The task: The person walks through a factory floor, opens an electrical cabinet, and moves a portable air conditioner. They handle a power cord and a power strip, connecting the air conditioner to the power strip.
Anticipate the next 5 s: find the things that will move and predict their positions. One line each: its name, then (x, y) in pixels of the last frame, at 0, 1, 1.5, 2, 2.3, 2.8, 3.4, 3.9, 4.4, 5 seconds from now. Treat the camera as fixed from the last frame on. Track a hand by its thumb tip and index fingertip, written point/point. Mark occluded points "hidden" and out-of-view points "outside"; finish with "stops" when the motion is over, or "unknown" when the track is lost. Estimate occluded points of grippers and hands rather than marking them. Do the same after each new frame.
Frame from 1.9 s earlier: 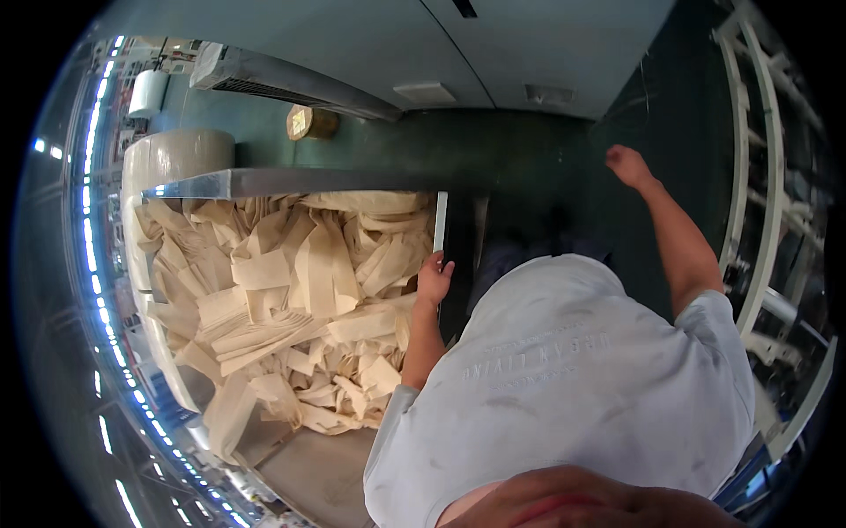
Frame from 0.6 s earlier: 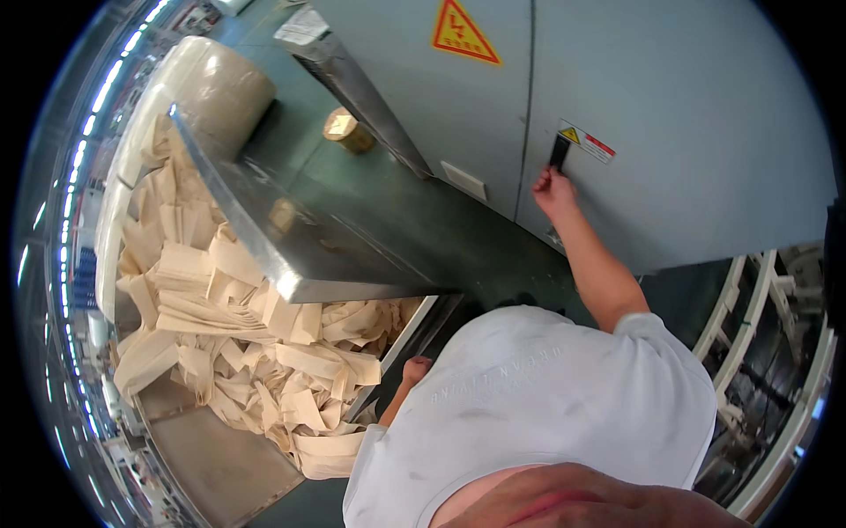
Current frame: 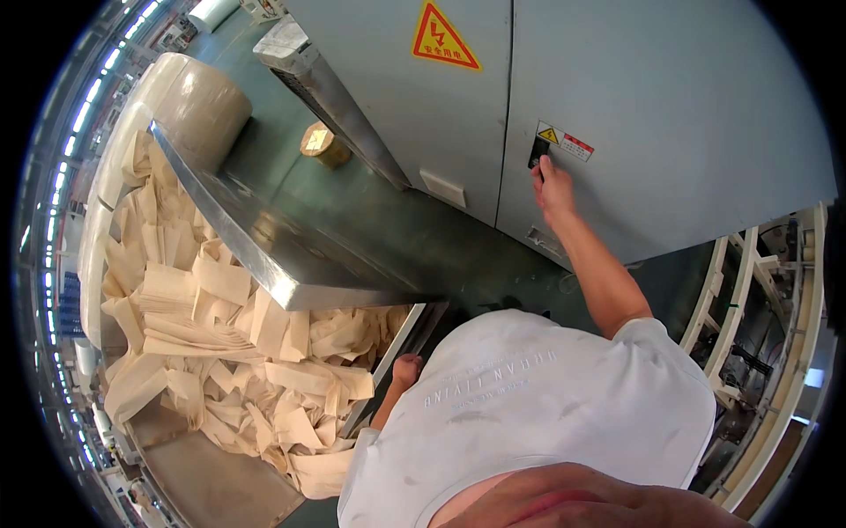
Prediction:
grey cabinet door with black handle: (641, 132) (670, 192) (736, 339) (712, 339) stops
grey cabinet door with yellow warning triangle: (423, 99) (423, 99) (423, 99) (423, 99) (423, 99) (365, 75) (241, 207) (253, 241) (255, 228) (271, 185)
power cord with white plug: hidden hidden hidden hidden hidden hidden hidden (477, 131) (465, 191) (500, 260)
left hand: (421, 359)/(420, 360) (453, 337)/(455, 325) (475, 357)/(478, 344) (455, 347)/(459, 334) (453, 333)/(458, 306) (463, 238)/(424, 203) (375, 239)/(349, 242) (389, 242)/(373, 246) (398, 242)/(383, 243) (421, 220)/(396, 214)
right hand: (541, 160)/(534, 178) (546, 297)/(562, 303) (546, 392)/(562, 374) (526, 353)/(537, 344) (514, 200)/(526, 179) (478, 189)/(475, 165) (486, 155)/(480, 154) (479, 131)/(478, 129) (469, 200)/(466, 197) (506, 272)/(499, 265)

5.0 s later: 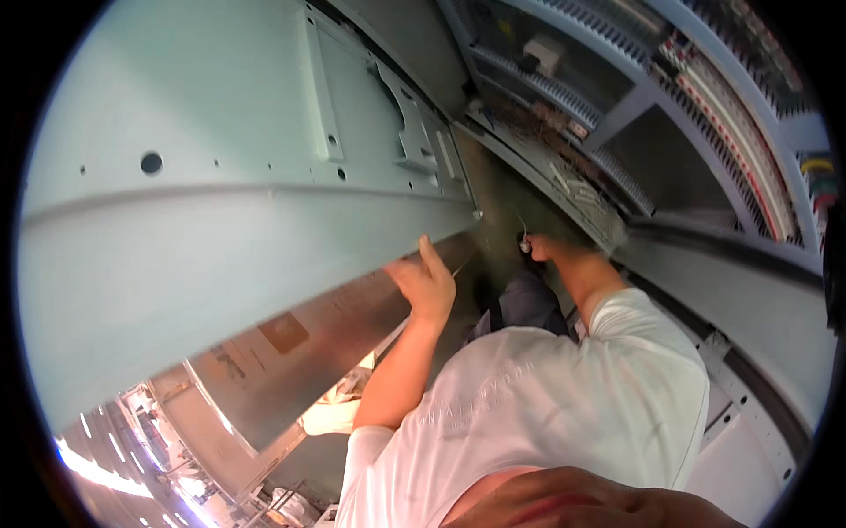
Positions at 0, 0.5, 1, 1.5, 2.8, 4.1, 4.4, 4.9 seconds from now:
grey cabinet door with black handle: (740, 455) (740, 455) (740, 455) (740, 455) (672, 423) (798, 396) (783, 330) (478, 242)
grey cabinet door with yellow warning triangle: (251, 172) (410, 117) (452, 117) (452, 117) (381, 138) (501, 111) (492, 186) (492, 186)
power cord with white plug: (525, 244) (491, 271) (454, 301) stops
left hand: (425, 237)/(392, 228) (468, 246)/(432, 205) (493, 327)/(501, 315) (480, 354)/(484, 343) (463, 234)/(455, 196) (591, 144)/(528, 105) (558, 165)/(505, 129) (457, 330)/(450, 324)
right hand: (529, 254)/(524, 242) (550, 306)/(555, 296) (546, 353)/(543, 352) (593, 422)/(592, 417) (563, 304)/(559, 305) (613, 210)/(604, 226) (582, 174)/(566, 195) (573, 244)/(571, 254)

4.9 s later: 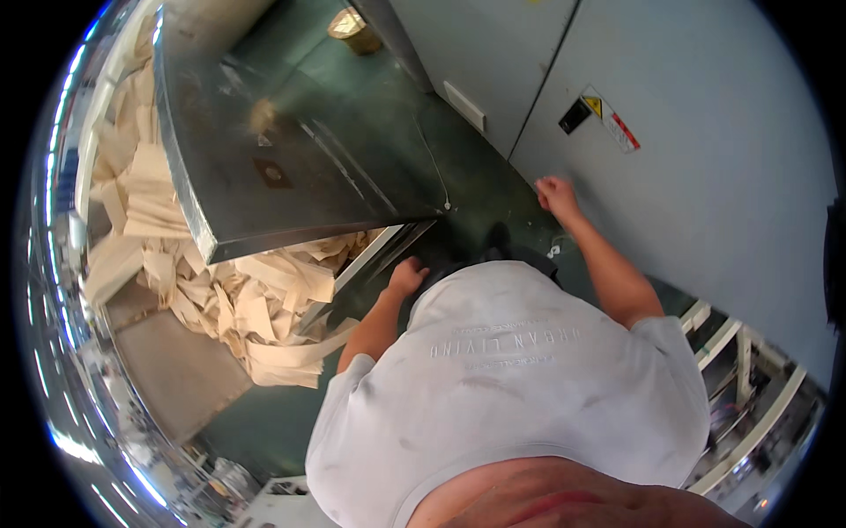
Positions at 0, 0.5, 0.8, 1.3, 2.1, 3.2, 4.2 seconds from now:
left hand: (429, 271)/(422, 265) (431, 299)/(429, 305) (431, 236)/(424, 232) (488, 179)/(482, 177) (516, 117)/(507, 118) (490, 88)/(481, 96) (469, 80)/(470, 89)
right hand: (544, 182)/(543, 193) (589, 239)/(590, 240) (588, 258)/(586, 260) (603, 253)/(601, 256) (645, 188)/(640, 187) (548, 17)/(544, 17) outside

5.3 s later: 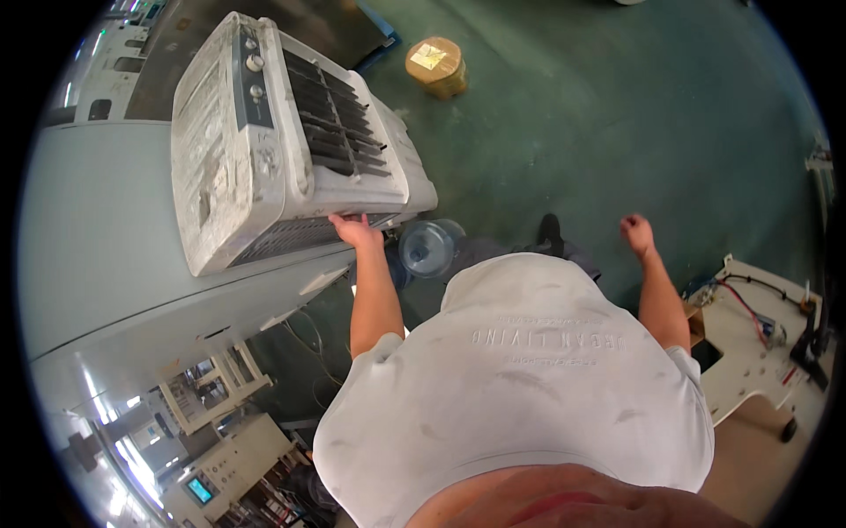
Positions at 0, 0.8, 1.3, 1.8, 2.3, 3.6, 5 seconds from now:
white portable air conditioner: (293, 145) (286, 137) (258, 109) (305, 64) (392, 129) (471, 279) (503, 330)
left hand: (332, 220)/(339, 215) (423, 238)/(417, 239) (336, 362)/(331, 351) (302, 328)/(298, 320) (326, 230)/(329, 199) (596, 427)/(556, 405) (642, 401)/(604, 388)
right hand: (623, 224)/(623, 226) (530, 149)/(532, 145) (417, 172)/(377, 137) (382, 212)/(366, 151) (408, 10)/(390, 32) (487, 197)/(476, 212) (491, 215)/(495, 233)

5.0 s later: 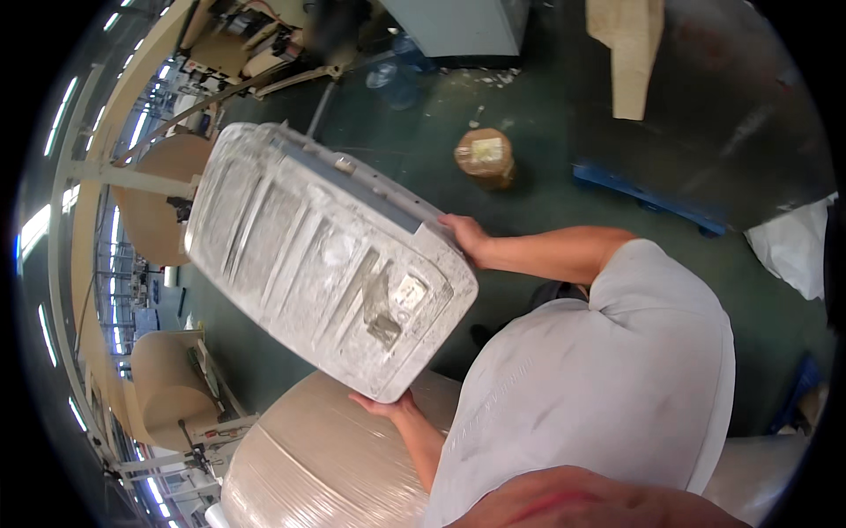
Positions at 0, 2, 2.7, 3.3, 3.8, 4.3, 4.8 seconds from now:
white portable air conditioner: (330, 257) (468, 322) hidden hidden hidden hidden hidden
left hand: (350, 393)/(352, 360) (511, 461)/(512, 430) unknown
right hand: (440, 215)/(433, 224) (595, 262)/(581, 283) unknown

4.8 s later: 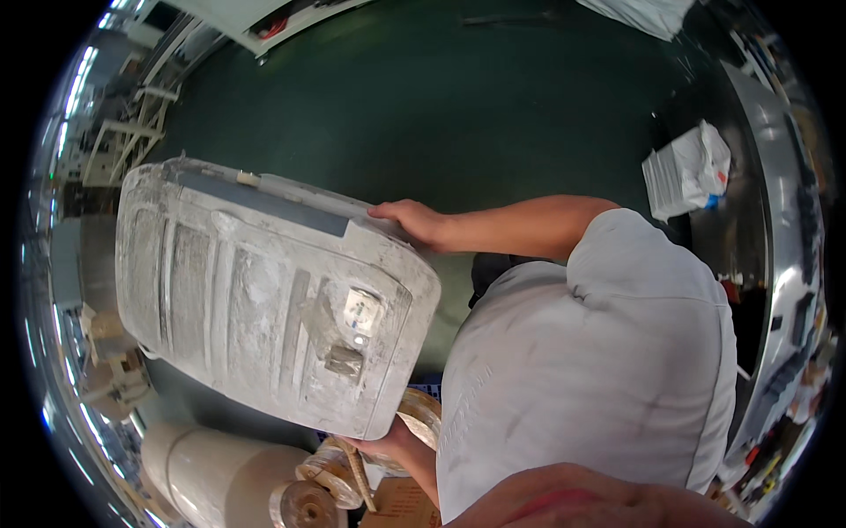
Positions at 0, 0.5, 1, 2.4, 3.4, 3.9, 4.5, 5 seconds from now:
white portable air conditioner: (275, 297) (488, 247) (577, 214) (418, 132) stops
yellow floral tissue pack: (635, 450) (635, 450) (635, 450) (635, 450) (592, 175) (637, 195) (665, 216) (703, 212)
left hand: (333, 434)/(327, 406) (479, 311)/(469, 296) (547, 247)/(540, 243) (548, 237)/(546, 235) (573, 195)/(570, 196) (595, 209)/(593, 207) (649, 220)/(649, 219) (693, 211)/(693, 212)
right hand: (368, 209)/(363, 223) (525, 219)/(514, 222) (608, 209)/(600, 205) (603, 202)/(604, 201) (596, 178)/(592, 178) (641, 203)/(637, 198) (668, 226)/(664, 219) (702, 220)/(701, 214)

